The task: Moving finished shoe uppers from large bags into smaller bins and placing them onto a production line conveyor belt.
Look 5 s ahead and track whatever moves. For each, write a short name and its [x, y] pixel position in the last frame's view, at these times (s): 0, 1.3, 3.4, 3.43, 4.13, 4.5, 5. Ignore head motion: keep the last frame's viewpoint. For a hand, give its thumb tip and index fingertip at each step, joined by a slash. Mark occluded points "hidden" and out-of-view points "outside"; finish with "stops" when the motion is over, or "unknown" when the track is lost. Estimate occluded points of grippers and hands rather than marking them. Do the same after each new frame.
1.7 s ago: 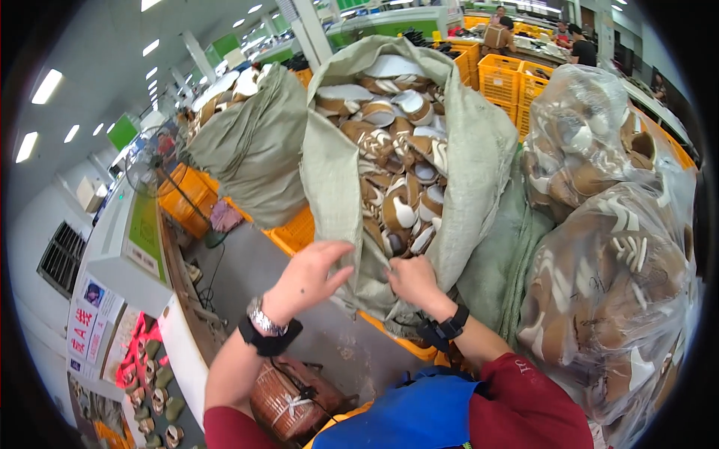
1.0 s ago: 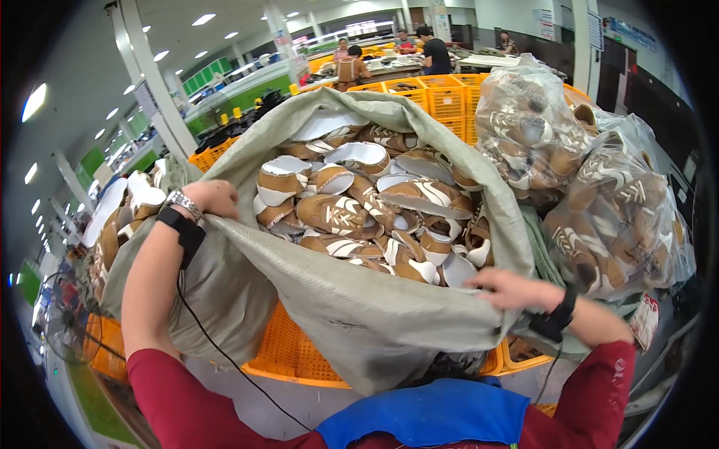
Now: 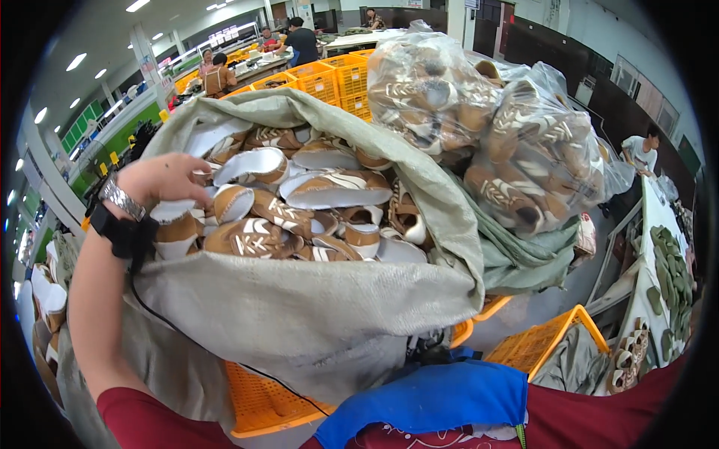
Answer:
bunch of brown and white shoe uppers: [256, 180] [242, 181] [247, 193] stops
left hand: [207, 198]/[206, 175] [204, 198]/[193, 154] [250, 255]/[228, 248] [251, 255]/[226, 249] [261, 293]/[208, 272] [272, 286]/[224, 252] [273, 256]/[234, 231]
right hand: [632, 245]/[624, 243] [293, 170]/[263, 141] [269, 151]/[277, 148] [267, 151]/[275, 149] [274, 163]/[272, 161] [280, 163]/[274, 159] [283, 164]/[274, 160]

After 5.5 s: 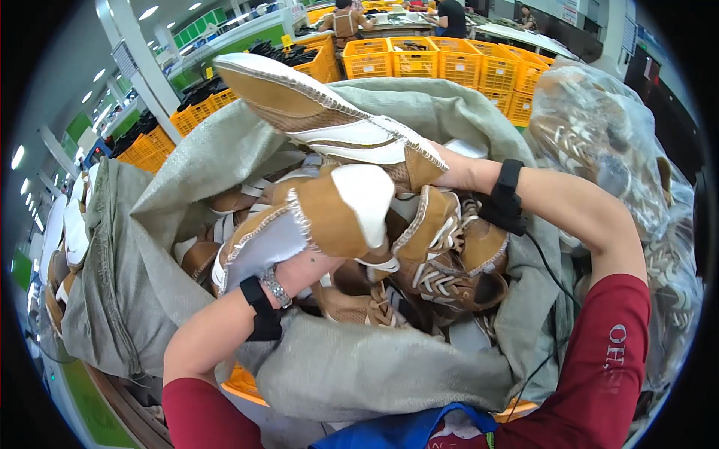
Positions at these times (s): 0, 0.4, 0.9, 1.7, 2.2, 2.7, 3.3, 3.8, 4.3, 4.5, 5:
bunch of brown and white shoe uppers: [331, 180] [335, 149] [376, 299] [421, 292] [405, 256] [393, 266] [407, 266] [433, 285] [492, 266] [654, 361] hidden
left hand: [351, 244]/[359, 224] [389, 267]/[403, 229] [310, 303]/[319, 282] [228, 287]/[222, 193] [292, 248]/[287, 230] [290, 248]/[301, 226] [323, 250]/[347, 254] [391, 281]/[401, 253] [321, 75]/[359, 76] unknown
right hand: [398, 179]/[385, 157] [384, 90]/[378, 106] [462, 255]/[453, 202] [525, 177]/[512, 186] [480, 209]/[503, 183] [485, 188]/[497, 187] [499, 203]/[476, 209] [460, 276]/[451, 217] [636, 189]/[503, 52] unknown

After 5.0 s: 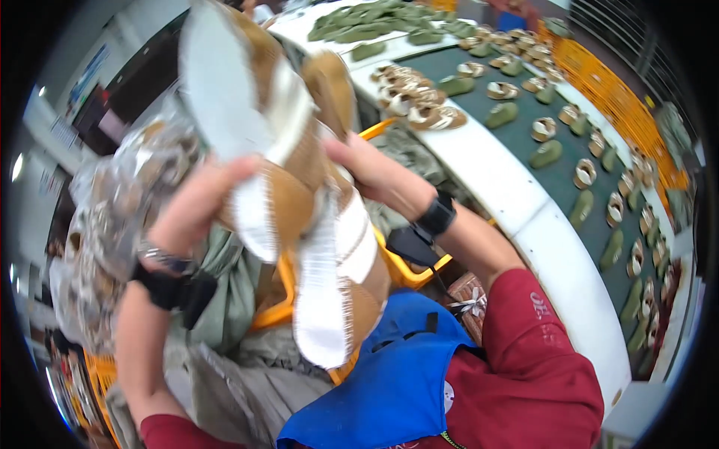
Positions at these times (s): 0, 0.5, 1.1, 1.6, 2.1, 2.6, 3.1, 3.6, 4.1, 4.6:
bunch of brown and white shoe uppers: [294, 180] [392, 188] [390, 198] [414, 217] stops
bunch of brown and white shoe uppers: hidden hidden hidden [156, 446] outside [175, 440] outside [166, 439] [175, 425] [180, 427]
left hand: [246, 166]/[259, 158] [382, 185]/[376, 176] [369, 210]/[343, 195] [276, 355]/[237, 334] outside outside outside outside outside outside
right hand: [307, 151]/[293, 126] [411, 183]/[415, 158] [419, 204]/[431, 180] [224, 306]/[195, 299] [138, 378]/[136, 375] [148, 421]/[148, 416] [163, 440]/[148, 436] [121, 401]/[117, 395] [155, 407]/[162, 395] [164, 407]/[169, 404]

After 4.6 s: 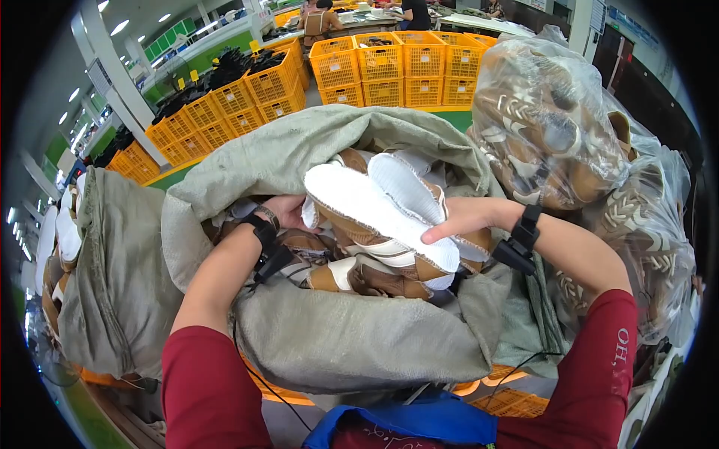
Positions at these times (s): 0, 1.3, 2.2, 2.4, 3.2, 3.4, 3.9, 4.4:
bunch of brown and white shoe uppers: [388, 219] [407, 259] hidden hidden outside outside outside outside
left hand: [320, 188]/[329, 197] [379, 285]/[348, 210] unknown

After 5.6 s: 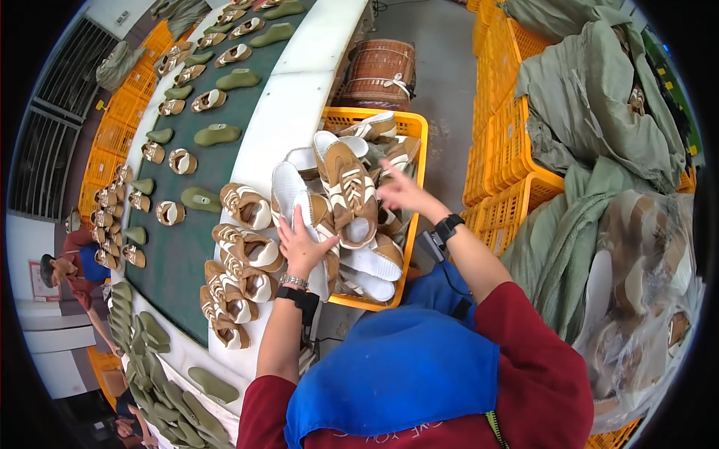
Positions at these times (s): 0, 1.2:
bunch of brown and white shoe uppers: [331, 202] [356, 232]
left hand: [336, 241]/[296, 206] [333, 257]/[291, 230]
right hand: [386, 190]/[387, 164] [413, 214]/[401, 204]

